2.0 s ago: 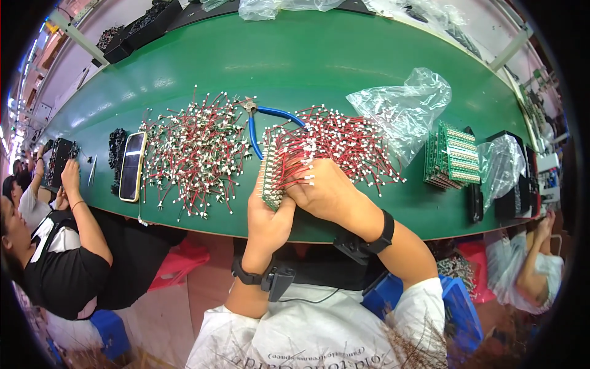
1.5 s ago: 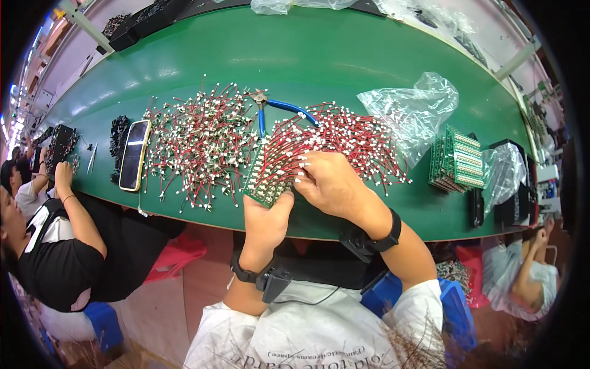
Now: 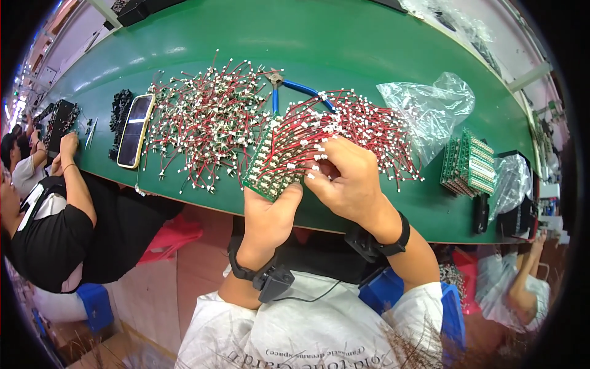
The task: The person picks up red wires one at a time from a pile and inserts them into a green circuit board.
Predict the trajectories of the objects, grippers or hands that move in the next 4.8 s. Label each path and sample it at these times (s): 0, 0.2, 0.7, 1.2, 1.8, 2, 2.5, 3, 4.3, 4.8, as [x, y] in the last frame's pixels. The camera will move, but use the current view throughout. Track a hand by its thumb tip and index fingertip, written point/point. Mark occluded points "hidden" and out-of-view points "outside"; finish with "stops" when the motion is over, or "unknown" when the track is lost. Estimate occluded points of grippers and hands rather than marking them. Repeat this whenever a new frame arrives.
green circuit board with red wires: [275, 163] [275, 164] [277, 165] [280, 165] [256, 173] [248, 174] [254, 167] [263, 172] [269, 176] [274, 181]
red wire with white connectors: hidden hidden hidden hidden hidden [338, 112] [339, 114] [298, 173] [307, 169] hidden
left hand: [298, 180]/[296, 155] [299, 180]/[299, 157] [301, 182]/[303, 158] [299, 186]/[300, 157] [274, 197]/[261, 160] [268, 198]/[253, 152] [274, 191]/[261, 144] [284, 192]/[270, 154] [292, 192]/[284, 168] [291, 197]/[295, 179]
right hand: [312, 166]/[317, 160] [309, 169]/[310, 157] [307, 173]/[309, 160] [317, 176]/[308, 163] [348, 108]/[356, 101] [344, 110]/[350, 105] [346, 124]/[340, 111] [303, 178]/[309, 171] [309, 176]/[305, 165] [306, 186]/[308, 161]

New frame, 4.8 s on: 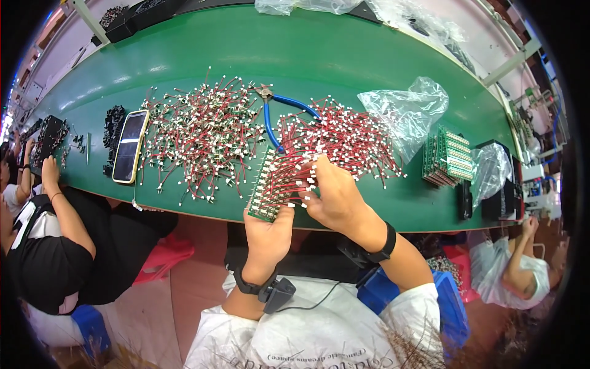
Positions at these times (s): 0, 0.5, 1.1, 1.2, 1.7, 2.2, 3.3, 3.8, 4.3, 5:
green circuit board with red wires: [271, 186] [229, 187] [244, 179] [247, 179] [259, 184] [265, 189] [242, 187] [250, 180] [254, 180] [259, 185]
red wire with white connectors: hidden hidden [317, 129] [291, 173] [287, 183] hidden hidden hidden hidden hidden
red wire with white connectors: hidden hidden hidden hidden hidden hidden hidden [328, 146] [282, 211] [295, 177]
left hand: [288, 201]/[291, 183] [249, 203]/[232, 174] [264, 196]/[251, 166] [266, 196]/[253, 167] [283, 199]/[274, 178] [286, 204]/[289, 191] [260, 201]/[249, 178] [267, 197]/[254, 168] [278, 195]/[261, 166] [281, 196]/[268, 170]
right hand: [301, 190]/[301, 166] [340, 135]/[339, 123] [330, 136]/[326, 128] [307, 177]/[299, 167] [287, 191]/[290, 182] [293, 199]/[286, 191] [342, 135]/[343, 131] [342, 147]/[334, 143] [290, 210]/[288, 205] [294, 181]/[295, 173]

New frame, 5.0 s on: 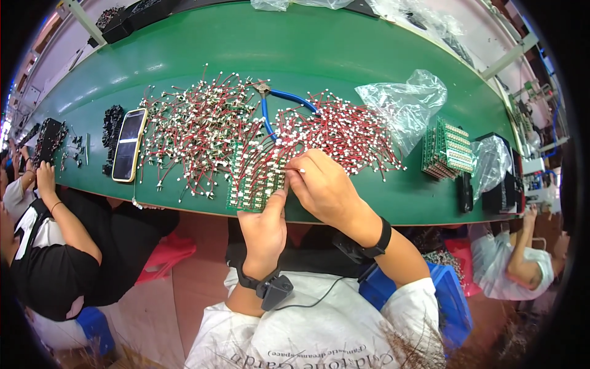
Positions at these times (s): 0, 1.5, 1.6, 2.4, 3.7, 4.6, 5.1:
green circuit board with red wires: [257, 179] [253, 174] [252, 174] [263, 179] [238, 179] [244, 176] [255, 177]
red wire with white connectors: hidden [338, 107] [335, 103] [284, 193] hidden hidden hidden
red wire with white connectors: hidden hidden hidden hidden hidden [333, 143] [291, 188]
left hand: [280, 190]/[266, 165] [269, 192]/[252, 161] [271, 191]/[254, 160] [282, 198]/[277, 174] [257, 203]/[240, 166] [262, 202]/[244, 164] [275, 199]/[261, 165]
right hand: [293, 175]/[293, 167] [340, 114]/[343, 113] [336, 109]/[337, 107] [285, 193]/[285, 186] [353, 148]/[351, 140] [339, 146]/[342, 140] [298, 192]/[300, 184]

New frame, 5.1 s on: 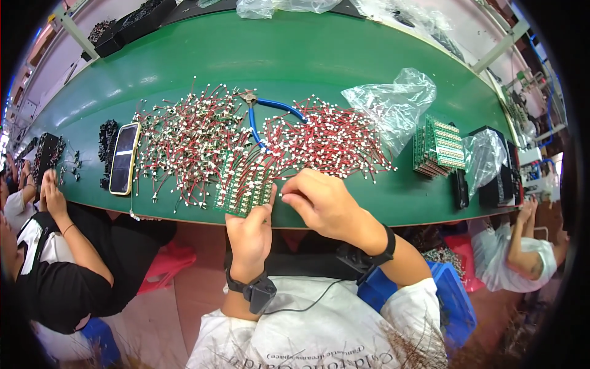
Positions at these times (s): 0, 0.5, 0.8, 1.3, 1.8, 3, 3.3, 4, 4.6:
green circuit board with red wires: [245, 185] [251, 191] [251, 192] [251, 196] [221, 192] [267, 168] [263, 174] [241, 173] [248, 171]
red wire with white connectors: hidden hidden hidden hidden [312, 143] [287, 173] hidden hidden hidden
red wire with white connectors: hidden hidden hidden hidden hidden hidden hidden [307, 121] [294, 153]
left hand: [266, 207]/[251, 174] [274, 214]/[260, 180] [273, 214]/[257, 182] [270, 212]/[264, 193] [241, 214]/[216, 179] [289, 187]/[283, 163] [280, 201]/[278, 170] [259, 207]/[239, 157] [248, 192]/[240, 139]
right hand: [288, 199]/[289, 191] [284, 192]/[284, 182] [284, 196]/[282, 186] [289, 203]/[287, 193] [318, 143]/[323, 140] [285, 181]/[290, 174] [289, 183]/[284, 175] [317, 126]/[313, 116] [304, 156]/[299, 151]

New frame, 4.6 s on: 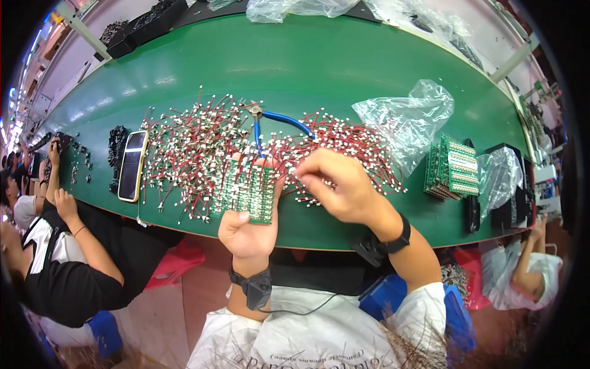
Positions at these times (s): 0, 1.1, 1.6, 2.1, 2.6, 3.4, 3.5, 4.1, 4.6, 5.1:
green circuit board with red wires: [249, 191] [263, 199] [266, 200] [275, 202] [261, 204] [242, 205] [241, 208] [245, 196] [258, 199] [263, 200]
red wire with white connectors: [296, 175] [293, 191] [289, 199] hidden hidden hidden hidden hidden hidden hidden
red wire with white connectors: hidden hidden hidden hidden hidden hidden [309, 135] [276, 199] [278, 202] [287, 203]
left hand: [247, 214]/[243, 156] [261, 229]/[261, 173] [270, 230]/[270, 178] [286, 234]/[280, 174] [263, 240]/[263, 176] [228, 225]/[233, 161] [226, 229]/[232, 161] [235, 213]/[239, 167] [241, 221]/[260, 172] [255, 220]/[272, 176]
right hand: [307, 178]/[301, 173] [295, 205]/[293, 196] [295, 209]/[296, 199] [298, 214]/[298, 208] [295, 207]/[290, 200] [315, 138]/[311, 129] [316, 137]/[313, 131] [292, 200]/[275, 193] [285, 211]/[283, 205] [288, 213]/[284, 206]

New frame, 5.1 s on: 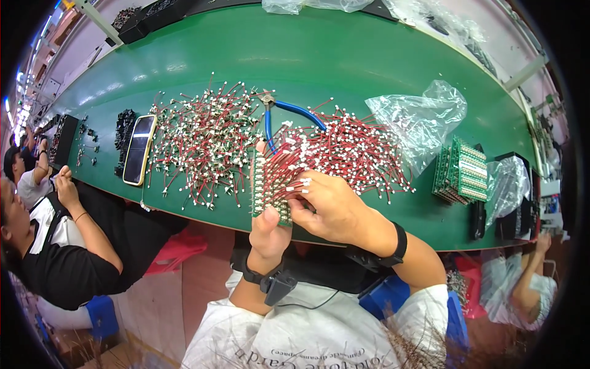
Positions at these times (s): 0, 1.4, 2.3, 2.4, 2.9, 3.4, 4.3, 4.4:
green circuit board with red wires: [270, 189] [242, 193] [249, 185] [249, 185] [243, 179] [245, 180] [260, 185] [259, 185]
red wire with white connectors: hidden [328, 128] [309, 164] [305, 173] [291, 184] [288, 186] [282, 198] [281, 198]
left hand: [260, 209]/[281, 165] [210, 210]/[232, 162] [216, 196]/[242, 151] [217, 196]/[245, 150] [215, 191]/[234, 144] [220, 191]/[240, 145] [235, 198]/[265, 156] [235, 199]/[265, 155]
right hand: [295, 204]/[292, 197] [334, 128]/[337, 124] [310, 165]/[303, 159] [306, 172]/[301, 166] [298, 185]/[296, 181] [296, 188]/[294, 182] [289, 202]/[288, 196] [289, 202]/[288, 195]

